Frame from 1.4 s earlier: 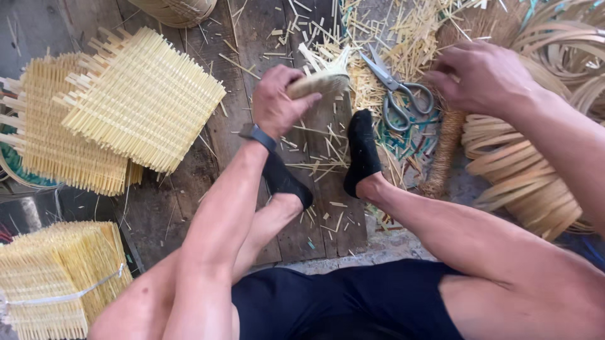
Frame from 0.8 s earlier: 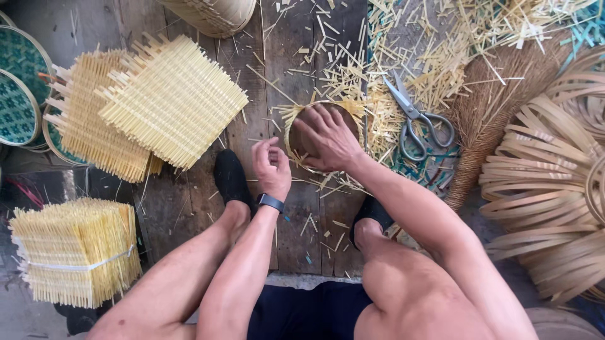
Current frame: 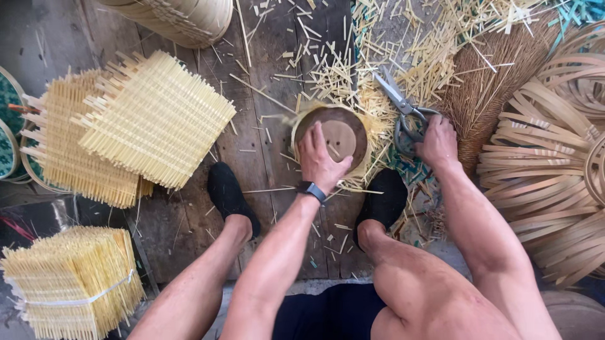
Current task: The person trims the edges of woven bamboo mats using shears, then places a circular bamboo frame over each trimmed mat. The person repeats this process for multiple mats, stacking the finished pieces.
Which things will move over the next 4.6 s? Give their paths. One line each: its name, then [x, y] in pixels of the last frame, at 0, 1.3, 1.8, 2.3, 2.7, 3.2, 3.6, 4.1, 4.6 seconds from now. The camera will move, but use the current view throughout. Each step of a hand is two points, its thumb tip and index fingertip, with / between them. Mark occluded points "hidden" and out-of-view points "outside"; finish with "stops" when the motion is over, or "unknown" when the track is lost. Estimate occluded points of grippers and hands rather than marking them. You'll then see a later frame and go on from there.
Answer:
round woven bamboo tray: [330, 140] [330, 141] [326, 144] [327, 141] [324, 145] [326, 146] [326, 149] [323, 147] [325, 152]
round wooden mold with knob: [331, 140] [332, 142] [327, 144] [327, 142] [324, 147] [325, 147] [325, 150] [323, 148] [326, 153]
large metal shears: [406, 110] [392, 124] [377, 119] [381, 119] [380, 121] [388, 126] [387, 124] [383, 123] [373, 125]
left hand: [350, 158]/[316, 121] [334, 167]/[341, 125] [345, 162]/[315, 121] [340, 165]/[330, 120] [324, 175]/[338, 128] [337, 170]/[331, 125] [329, 175]/[343, 137] [341, 168]/[315, 122] [339, 176]/[331, 126]
right hand: [413, 141]/[431, 118] [392, 135]/[414, 119] [388, 135]/[410, 116] [391, 134]/[406, 118] [392, 135]/[410, 121] [391, 137]/[409, 119] [396, 134]/[410, 120] [388, 135]/[405, 114] [387, 142]/[407, 118]

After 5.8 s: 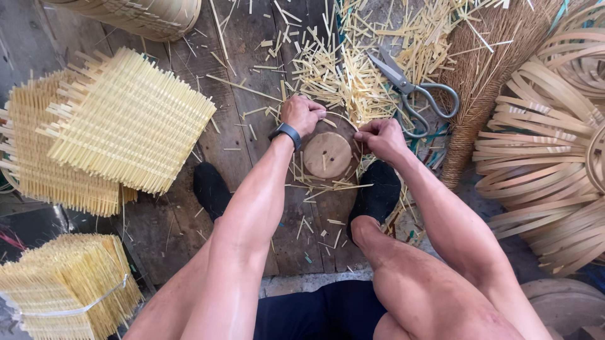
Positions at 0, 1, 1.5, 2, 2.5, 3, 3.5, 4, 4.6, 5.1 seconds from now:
round woven bamboo tray: [327, 148] [322, 134] [325, 134] [313, 136] [293, 126] [273, 46] hidden hidden outside outside
round wooden mold with knob: [327, 151] [323, 132] [340, 135] [373, 142] [413, 122] [411, 130] [406, 131] [406, 126] [385, 126] [385, 126]
tall stack of bamboo trays: [142, 16] [142, 16] [142, 16] [142, 16] [142, 16] [142, 16] [142, 16] [142, 16] outside outside
left hand: [324, 112]/[322, 107] [305, 158]/[308, 156] [321, 162]/[303, 137] [277, 124]/[284, 122] [319, 160]/[308, 140] [256, 116]/[273, 105] unknown
right hand: [355, 133]/[357, 134] [355, 150]/[354, 150] [335, 155]/[359, 117] [384, 142]/[381, 118] [398, 137]/[432, 103] [393, 142]/[427, 108] [391, 147]/[424, 110] [390, 144]/[424, 106] [360, 133]/[351, 88] [216, 102]/[207, 76]

